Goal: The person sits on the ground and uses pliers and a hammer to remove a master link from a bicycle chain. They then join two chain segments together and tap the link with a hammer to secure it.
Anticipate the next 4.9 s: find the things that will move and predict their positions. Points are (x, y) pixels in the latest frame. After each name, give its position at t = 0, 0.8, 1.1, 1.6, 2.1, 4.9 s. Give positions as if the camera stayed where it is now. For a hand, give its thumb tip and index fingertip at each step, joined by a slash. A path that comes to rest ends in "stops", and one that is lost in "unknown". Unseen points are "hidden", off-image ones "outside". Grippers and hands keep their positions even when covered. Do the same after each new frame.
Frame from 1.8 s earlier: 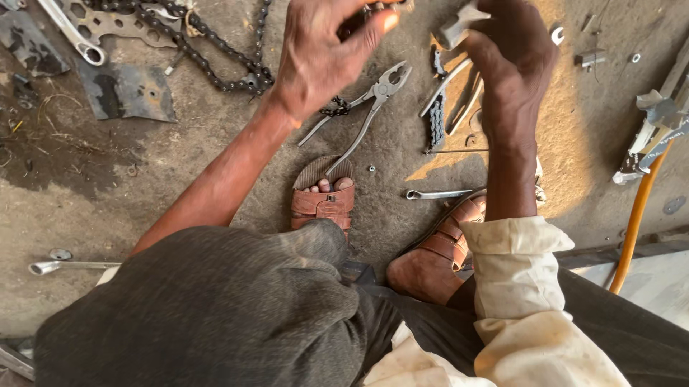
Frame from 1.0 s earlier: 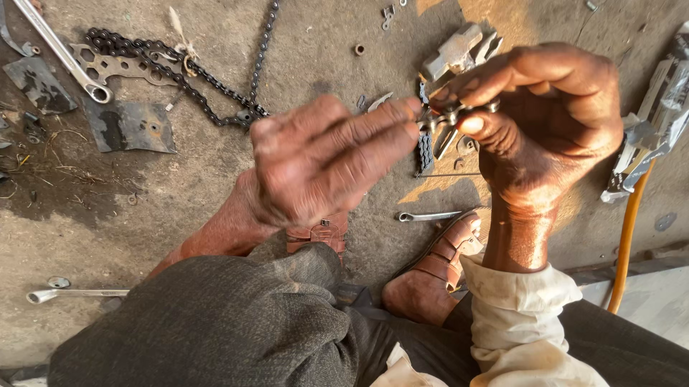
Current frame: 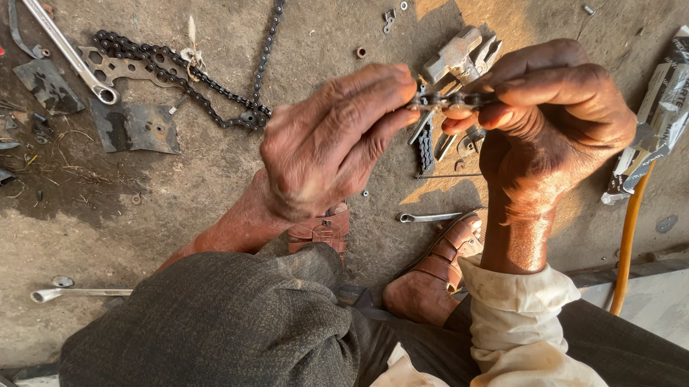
short bicycle chain segment: (450, 101) (371, 87) (377, 79) (375, 52) hidden hidden
left hand: (413, 121)/(405, 82) (354, 93)/(354, 82) (359, 85)/(358, 75) (357, 65)/(352, 56) (334, 95)/(328, 79) unknown
right hand: (484, 101)/(506, 89) (395, 85)/(393, 83) (401, 75)/(395, 72) (449, 42)/(439, 35) outside (458, 87)/(483, 49)

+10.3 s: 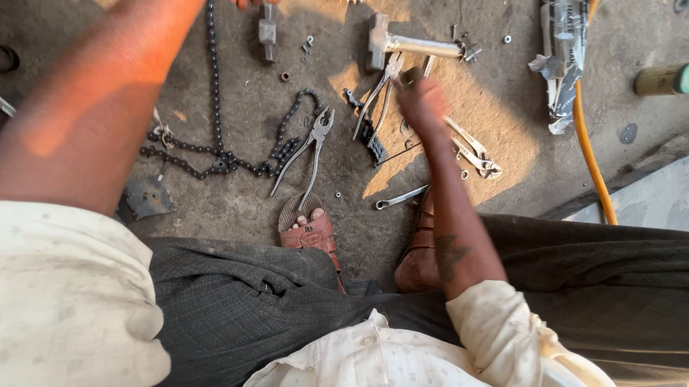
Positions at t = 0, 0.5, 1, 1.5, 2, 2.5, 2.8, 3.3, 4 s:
steel hammer with metal handle: (407, 44) (407, 44) (406, 40) (413, 17) hidden hidden hidden hidden hidden
grey pliers with curved handles: (312, 143) (312, 143) (312, 143) (312, 143) (312, 143) (312, 143) (312, 143) (323, 161) (371, 159)
silver combination pliers: (382, 88) (398, 105) (365, 97) stops
right hand: (395, 72)/(409, 67) (393, 89)/(394, 84) (429, 50)/(426, 18) (401, 40)/(404, 29) unknown

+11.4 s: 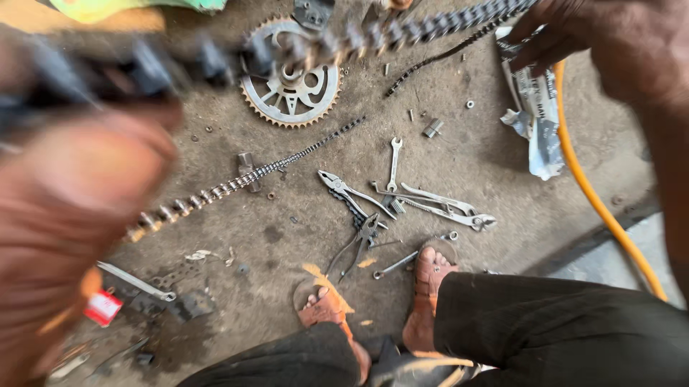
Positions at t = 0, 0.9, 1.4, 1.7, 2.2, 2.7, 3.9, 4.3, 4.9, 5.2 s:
long black bicycle chain: (312, 52) outside hidden hidden hidden hidden outside hidden hidden hidden
right hand: (548, 4)/(531, 14) (452, 237)/(447, 245) unknown

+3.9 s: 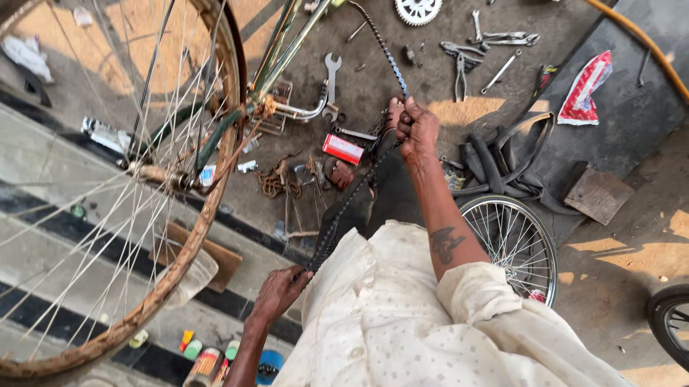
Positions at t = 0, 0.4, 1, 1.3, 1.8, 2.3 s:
long black bicycle chain: (358, 188) (363, 178) (382, 165) (376, 161) (361, 196) (367, 228)
left hand: (311, 272)/(304, 277) (314, 267)/(308, 272) (335, 260)/(329, 263) (325, 274)/(321, 276) (316, 311)/(313, 312) (307, 320)/(303, 327)
right hand: (409, 89)/(401, 93) (424, 72)/(414, 68) (433, 54)/(432, 47) (425, 61)/(414, 60) (391, 99)/(393, 95) (408, 147)/(407, 146)

